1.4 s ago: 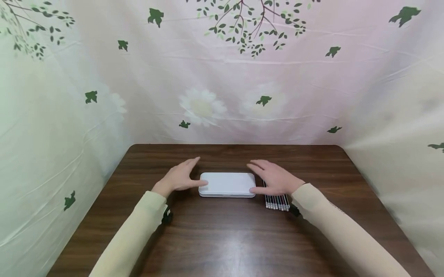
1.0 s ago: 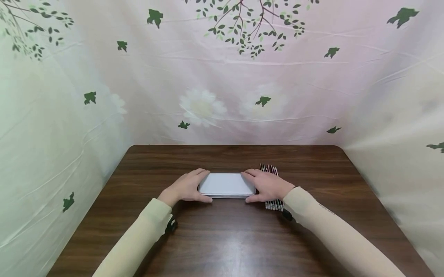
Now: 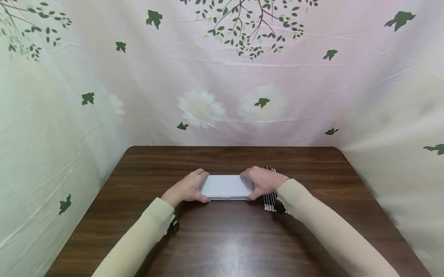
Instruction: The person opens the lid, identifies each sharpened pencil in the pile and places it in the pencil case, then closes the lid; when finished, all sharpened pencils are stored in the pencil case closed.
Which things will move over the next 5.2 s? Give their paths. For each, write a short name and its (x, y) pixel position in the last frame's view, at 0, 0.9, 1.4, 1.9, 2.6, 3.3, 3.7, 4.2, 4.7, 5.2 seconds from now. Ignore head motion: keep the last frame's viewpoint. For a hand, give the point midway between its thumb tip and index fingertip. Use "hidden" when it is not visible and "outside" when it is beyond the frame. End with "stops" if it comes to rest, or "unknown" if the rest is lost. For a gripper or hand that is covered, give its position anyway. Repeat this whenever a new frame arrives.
white pencil case: (226, 187) (226, 184) (226, 179) stops
short black pencil: (284, 198) (284, 198) (284, 198) (284, 198) (284, 198) (284, 198) (284, 198) (285, 197) (293, 196) (294, 194)
right hand: (247, 191) (250, 171) (251, 157) (252, 165) (253, 170) (278, 180) (287, 192) (288, 193) (295, 193) (295, 193)

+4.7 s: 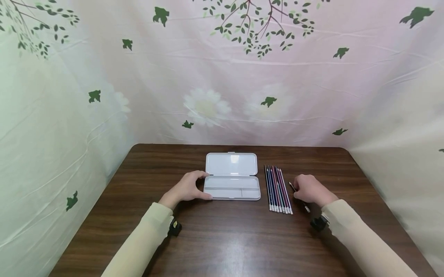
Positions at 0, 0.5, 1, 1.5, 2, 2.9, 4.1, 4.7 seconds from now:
short black pencil: (299, 197) (300, 195) (294, 185) (270, 182) (239, 188) (224, 196) stops
right hand: (301, 195) (301, 194) (297, 186) (273, 185) (241, 191) (229, 195) (275, 187) (289, 190)

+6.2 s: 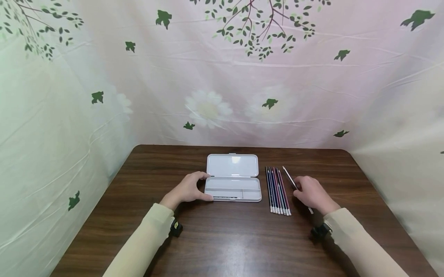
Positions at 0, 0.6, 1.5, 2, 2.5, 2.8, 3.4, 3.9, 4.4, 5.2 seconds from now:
long gray striped pencil: (298, 189) (283, 180) (251, 183) (238, 185) (234, 187) stops
long red pencil: (285, 192) (285, 192) hidden hidden hidden hidden hidden (286, 192) (288, 192) (295, 185)
right hand: (300, 190) (289, 182) (256, 185) (241, 186) (239, 185) (248, 185) (279, 186) (289, 190) (291, 189) (297, 187)

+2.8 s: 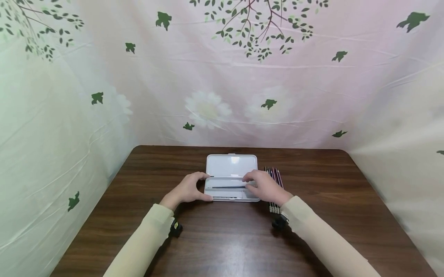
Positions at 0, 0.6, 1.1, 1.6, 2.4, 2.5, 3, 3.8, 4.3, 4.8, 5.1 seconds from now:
long red pencil: hidden hidden (285, 192) (287, 192) (294, 185) (293, 185) (278, 180) (244, 181) (232, 183) stops
right hand: (248, 184) (278, 185) (288, 190) (290, 189) (296, 187) (295, 185) (282, 183) (248, 182) (236, 182) (248, 182) (259, 181)

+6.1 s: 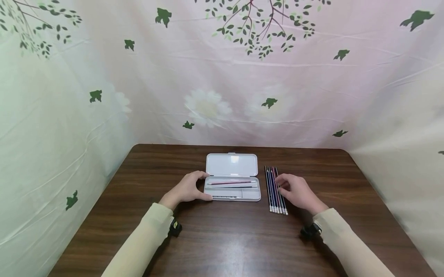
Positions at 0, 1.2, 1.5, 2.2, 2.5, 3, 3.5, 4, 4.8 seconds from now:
short green pencil: hidden (282, 201) (287, 205) (288, 190) (284, 186) (263, 183) (238, 185) (224, 191) (225, 195)
right hand: (282, 187) (283, 190) (282, 192) (289, 188) (283, 185) (262, 185) (240, 187) (224, 191) (247, 187)

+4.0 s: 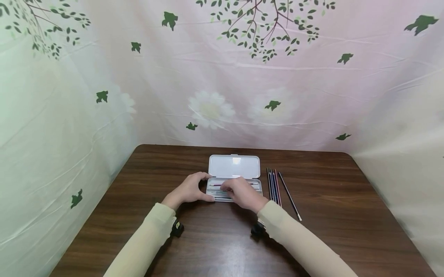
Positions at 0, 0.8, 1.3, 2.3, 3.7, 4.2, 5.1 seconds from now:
long dark blue pencil: (276, 192) (276, 192) (276, 192) (276, 192) (279, 193) (280, 193) (287, 187)
right hand: (226, 193) (250, 189) (273, 187) (280, 192) (281, 193) (284, 191) (291, 191)

